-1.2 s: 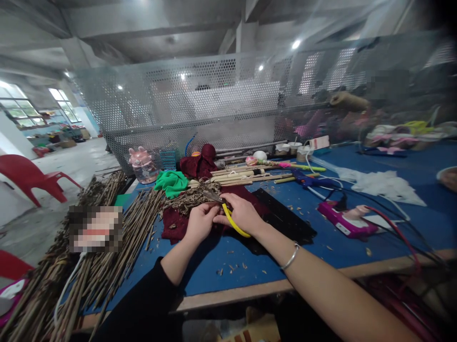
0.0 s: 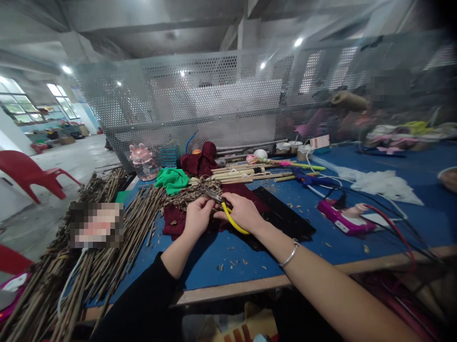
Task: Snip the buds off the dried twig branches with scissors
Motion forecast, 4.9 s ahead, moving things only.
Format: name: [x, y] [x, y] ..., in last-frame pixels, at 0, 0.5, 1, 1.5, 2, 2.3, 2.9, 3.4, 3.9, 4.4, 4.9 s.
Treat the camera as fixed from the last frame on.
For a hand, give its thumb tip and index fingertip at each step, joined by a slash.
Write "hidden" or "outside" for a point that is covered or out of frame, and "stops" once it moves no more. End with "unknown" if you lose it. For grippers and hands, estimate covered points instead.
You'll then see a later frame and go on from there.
yellow and red handled scissors: [224, 207] [225, 207] [228, 203] [272, 174] [278, 171] [242, 196] [232, 205] [233, 206] [232, 196] [235, 195] [232, 205]
thin dried twig: [214, 203] [212, 202] [213, 197] [252, 216] [244, 190] [190, 171] [218, 184] [215, 189] [223, 199] [236, 225] [240, 227]
left hand: [215, 200]/[218, 204] [213, 201]/[216, 203] [211, 199]/[212, 194] [233, 210]/[237, 210] [228, 193]/[231, 192] [199, 183]/[201, 182] [213, 195]/[213, 195] [216, 197]/[214, 198] [222, 197]/[220, 201] [225, 197]/[225, 200] [229, 202]/[228, 208]
right hand: [216, 213]/[220, 200] [216, 215]/[220, 200] [219, 209]/[223, 195] [263, 169]/[262, 173] [273, 163]/[263, 168] [251, 186]/[232, 197] [238, 191]/[218, 209] [230, 193]/[223, 208] [222, 212]/[223, 201] [227, 203]/[227, 200] [221, 216]/[223, 203]

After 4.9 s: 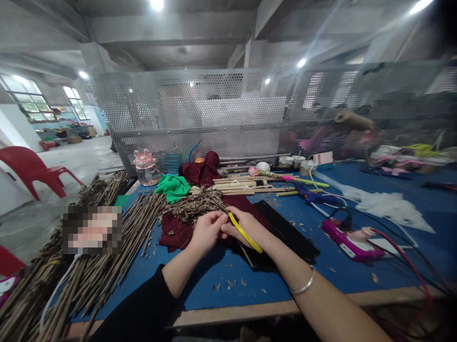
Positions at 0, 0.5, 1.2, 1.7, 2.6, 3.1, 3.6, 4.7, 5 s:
thin dried twig: [239, 243] [238, 245] [236, 241] [232, 244] [229, 245] [229, 245] [228, 241] stops
left hand: [230, 215]/[229, 222] [230, 217]/[226, 223] [224, 213]/[223, 222] [227, 216]/[226, 226] [227, 217]/[223, 224] [225, 215]/[219, 226] [223, 214]/[223, 224] [223, 215]/[220, 225] [225, 215]/[225, 226]
right hand: [220, 229]/[223, 216] [220, 226]/[227, 225] [220, 233]/[227, 217] [223, 235]/[226, 216] [219, 238]/[225, 215] [221, 232]/[227, 221] [221, 234]/[224, 216] [222, 236]/[227, 220] [222, 227]/[227, 219]

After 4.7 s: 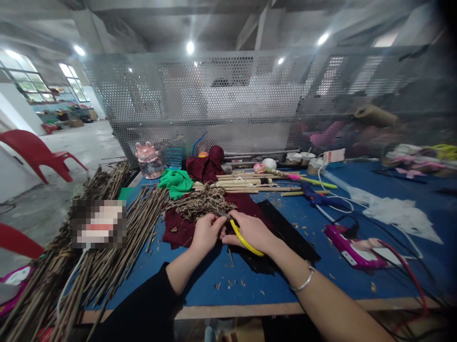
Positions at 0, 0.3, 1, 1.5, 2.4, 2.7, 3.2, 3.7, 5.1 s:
right hand: [224, 238]/[229, 221] [224, 228]/[229, 219] [224, 227]/[229, 220] [220, 236]/[227, 215] [221, 234]/[227, 217] [222, 231]/[228, 217] stops

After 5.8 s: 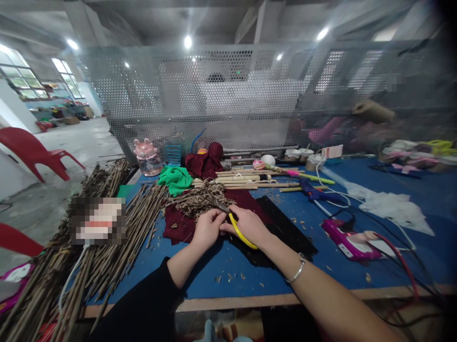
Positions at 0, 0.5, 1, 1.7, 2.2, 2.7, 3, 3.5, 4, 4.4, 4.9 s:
thin dried twig: [226, 231] [227, 229] [224, 225] [221, 224] [221, 223] [223, 220] [223, 220] [223, 220] [223, 218] stops
right hand: [221, 225]/[227, 213] [223, 227]/[231, 218] [220, 233]/[228, 212] [220, 230]/[229, 216] [222, 230]/[229, 216] [224, 223]/[227, 211] [222, 227]/[226, 206] [221, 227]/[225, 202] [220, 226]/[228, 215] [221, 223]/[228, 212] [220, 223]/[226, 209]

